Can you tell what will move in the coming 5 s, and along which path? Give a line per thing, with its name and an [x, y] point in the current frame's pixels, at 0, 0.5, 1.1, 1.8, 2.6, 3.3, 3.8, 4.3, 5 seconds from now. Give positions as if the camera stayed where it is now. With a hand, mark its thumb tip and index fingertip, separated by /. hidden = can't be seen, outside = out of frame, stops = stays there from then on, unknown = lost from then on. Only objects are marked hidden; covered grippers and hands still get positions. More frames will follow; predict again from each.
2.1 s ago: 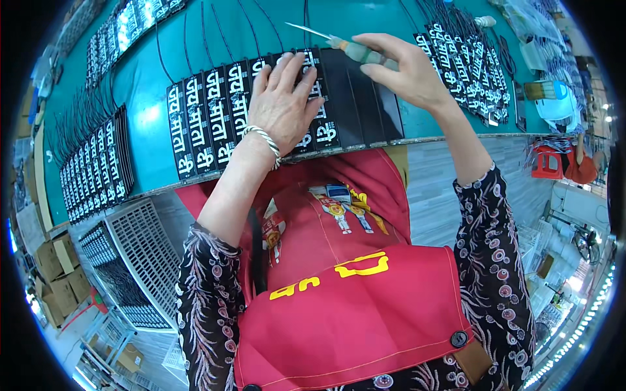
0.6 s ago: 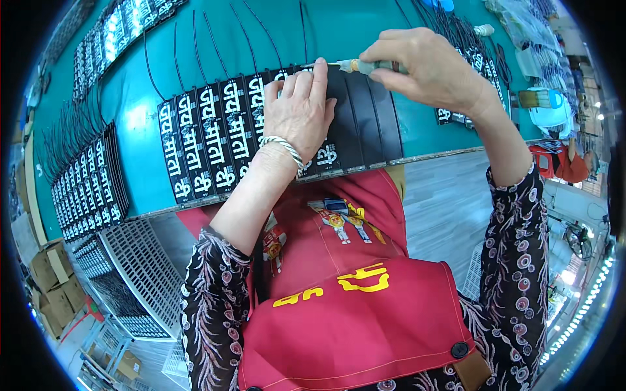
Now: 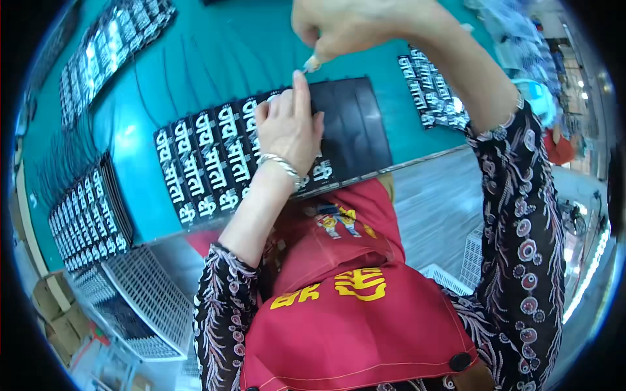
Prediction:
screwdriver with pale green handle: [313, 65] [407, 63] [408, 66] [404, 67] [387, 87] [364, 113] [352, 99] [374, 104] [388, 115]
black wired strip with white lettering: hidden [430, 111] [414, 109] [406, 106] [361, 122] [339, 138] [339, 137] [337, 133] [335, 133]
left hand: [316, 116]/[298, 72] [330, 135]/[331, 110] [334, 144]/[325, 122] [309, 162]/[297, 141] [344, 144]/[327, 119] [341, 145]/[317, 109] [346, 146]/[343, 121] [345, 144]/[341, 117] [352, 147]/[346, 121]
right hand: [331, 53]/[333, 43] [409, 85]/[417, 74] [409, 90]/[412, 72] [402, 90]/[404, 81] [381, 104]/[376, 66] [351, 128]/[341, 98] [359, 127]/[353, 99] [377, 127]/[373, 104] [397, 134]/[392, 108]

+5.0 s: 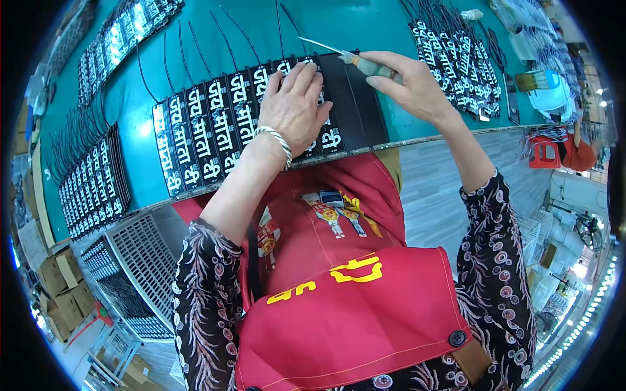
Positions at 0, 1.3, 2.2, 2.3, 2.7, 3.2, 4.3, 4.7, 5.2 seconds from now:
screwdriver with pale green handle: [358, 62] [307, 28] [303, 33] [303, 30] [290, 10] [377, 55] [491, 29] [401, 53] [401, 57]
black wired strip with white lettering: hidden hidden hidden hidden hidden hidden [459, 52] [358, 90] [358, 96]
left hand: [326, 102]/[317, 76] [304, 71]/[293, 33] [299, 68]/[290, 32] [299, 67]/[290, 32] [299, 63]/[283, 23] [341, 79]/[336, 41] [369, 82]/[365, 59] [371, 93]/[351, 68] [374, 96]/[351, 66]
right hand: [372, 80]/[363, 55] [331, 29]/[312, 20] [329, 41]/[308, 30] [327, 37]/[307, 27] [305, 1]/[298, 2] [401, 75]/[397, 62] [473, 33]/[471, 23] [389, 62]/[381, 38] [388, 65]/[379, 46]

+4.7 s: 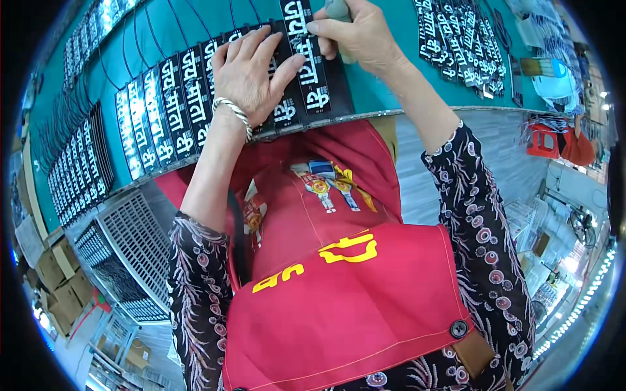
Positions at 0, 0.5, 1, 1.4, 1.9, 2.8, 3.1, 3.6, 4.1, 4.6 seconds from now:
screwdriver with pale green handle: [335, 7] [335, 12] outside [358, 6] [345, 14] outside outside outside outside hidden
black wired strip with white lettering: hidden hidden hidden hidden hidden hidden hidden hidden [471, 44] [341, 36]
left hand: [298, 62]/[277, 33] [301, 66]/[274, 32] [301, 66]/[295, 35] [302, 58]/[292, 29] [304, 36]/[298, 4] [283, 22]/outside [286, 15]/outside [311, 29]/[306, 1] [309, 38]/[307, 14] [327, 45]/[307, 21]
right hand: [313, 20]/outside [311, 24]/[307, 2] [309, 28]/[304, 10] [369, 32]/[363, 9] [369, 31]/[355, 7] outside outside [430, 1]/outside [460, 6]/[464, 2] outside

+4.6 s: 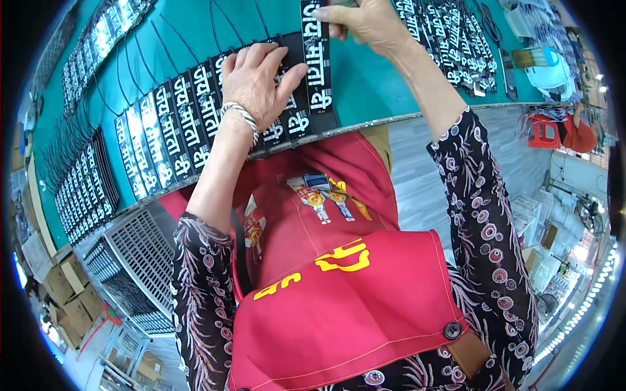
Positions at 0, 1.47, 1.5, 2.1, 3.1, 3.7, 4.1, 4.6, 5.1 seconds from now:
screwdriver with pale green handle: hidden [338, 35] [339, 37] [344, 44] [326, 39] [307, 17] outside [234, 13] [333, 59]
black wired strip with white lettering: [316, 57] [310, 81] stops
left hand: [302, 70]/[283, 49] [303, 75]/[297, 44] [303, 74]/[297, 44] [324, 100]/[301, 39] [302, 71]/[285, 25] [293, 64]/[274, 16] [278, 50]/[255, 2] [239, 71]/[227, 48] outside
right hand: [316, 9]/outside [345, 56]/[341, 37] [344, 55]/[340, 37] [354, 66]/[351, 40] [353, 58]/[333, 35] [334, 23]/[313, 8] outside [253, 8]/outside [339, 84]/[336, 63]

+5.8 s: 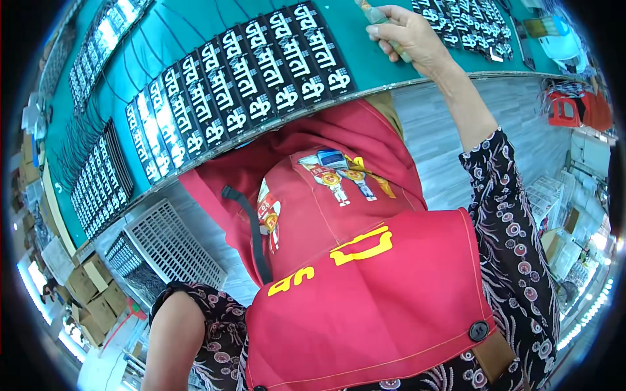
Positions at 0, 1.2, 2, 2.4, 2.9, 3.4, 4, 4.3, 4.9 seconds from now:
screwdriver with pale green handle: [371, 13] [337, 7] outside outside outside hidden hidden hidden hidden
black slotted plastic tray: [231, 84] [231, 84] [257, 59] [175, 80] [196, 72] [461, 5] [499, 9] stops
black wired strip with white lettering: [270, 68] [270, 68] [327, 40] [249, 35] [247, 45] [457, 12] [494, 9] stops
black wired strip with white lettering: [295, 59] [295, 59] [354, 35] [284, 18] [277, 31] [466, 13] [498, 10] stops
black wired strip with white lettering: [322, 51] [322, 51] [376, 30] [316, 4] [318, 15] [501, 19] [548, 27] stops
left hand: outside [128, 203]/[130, 178] [113, 153]/[117, 165] [73, 232]/[77, 229] [82, 196]/[83, 199] unknown
right hand: [371, 27]/[368, 23] [341, 30]/[345, 23] [373, 1]/outside outside outside unknown

